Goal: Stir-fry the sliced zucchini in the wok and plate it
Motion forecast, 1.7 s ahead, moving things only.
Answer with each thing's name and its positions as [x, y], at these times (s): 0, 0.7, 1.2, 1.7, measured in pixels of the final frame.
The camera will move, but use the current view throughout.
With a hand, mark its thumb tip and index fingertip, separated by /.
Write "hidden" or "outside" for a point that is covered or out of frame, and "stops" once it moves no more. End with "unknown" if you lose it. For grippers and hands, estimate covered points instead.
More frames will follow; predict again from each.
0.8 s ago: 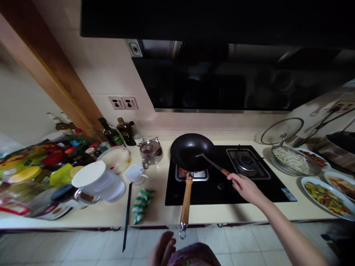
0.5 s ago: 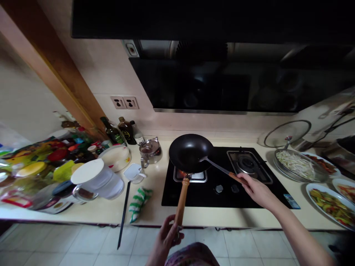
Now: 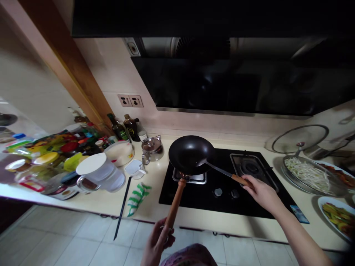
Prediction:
metal spatula with wooden handle: [221, 170] [249, 179] [244, 184] [237, 179]
left hand: [167, 224]/[168, 221] [164, 226]/[166, 229] [173, 237]/[172, 238] [166, 245]/[166, 247]
right hand: [246, 186]/[243, 179] [241, 212]/[241, 221] [238, 218]/[242, 232] [243, 209]/[247, 212]

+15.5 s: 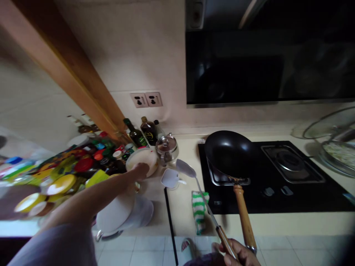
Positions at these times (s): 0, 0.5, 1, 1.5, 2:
metal spatula with wooden handle: hidden [189, 186] [155, 168] stops
long-handled metal spoon: [145, 140] [140, 152] [139, 146] [140, 147] hidden
left hand: [153, 172]/[152, 168] [140, 165]/[139, 160] [133, 154]/[132, 151] [133, 156]/[132, 153] unknown

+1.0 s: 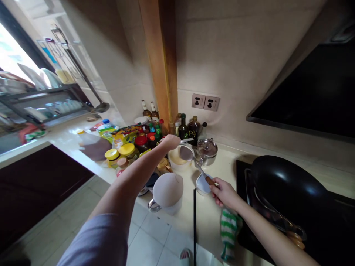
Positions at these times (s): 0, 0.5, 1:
right hand: [209, 186]/[209, 186] [209, 178]/[208, 181] [207, 177]/[209, 181]

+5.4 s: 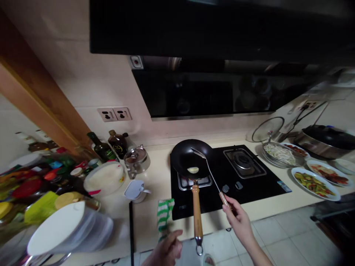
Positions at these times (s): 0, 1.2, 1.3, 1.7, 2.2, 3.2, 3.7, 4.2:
metal spatula with wooden handle: [211, 174] [200, 163] [203, 160] [222, 178] [216, 166] [221, 176] [224, 167] [203, 159]
green and white striped cloth: [165, 215] [165, 215] [165, 215] [165, 215] [165, 215] [150, 214] [149, 224] [149, 224]
left hand: [180, 245]/[182, 234] [206, 233]/[204, 230] [206, 232]/[204, 231] [208, 234]/[206, 232] [206, 239]/[199, 224] [145, 230]/[146, 220] [209, 240]/[207, 231] [211, 246]/[202, 231]
right hand: [223, 203]/[223, 195] [216, 172]/[211, 167] [215, 169]/[211, 164] [247, 186]/[238, 182] [232, 175]/[225, 170] [242, 183]/[234, 179] [237, 156]/[236, 159] [218, 155]/[217, 159]

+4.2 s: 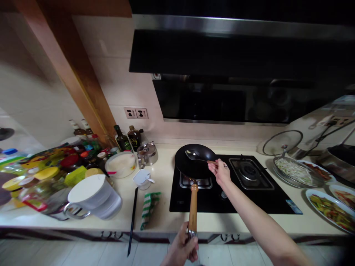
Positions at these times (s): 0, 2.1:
metal spatula with wooden handle: [203, 160] [213, 175]
right hand: [217, 158]/[216, 162] [229, 190]/[222, 188]

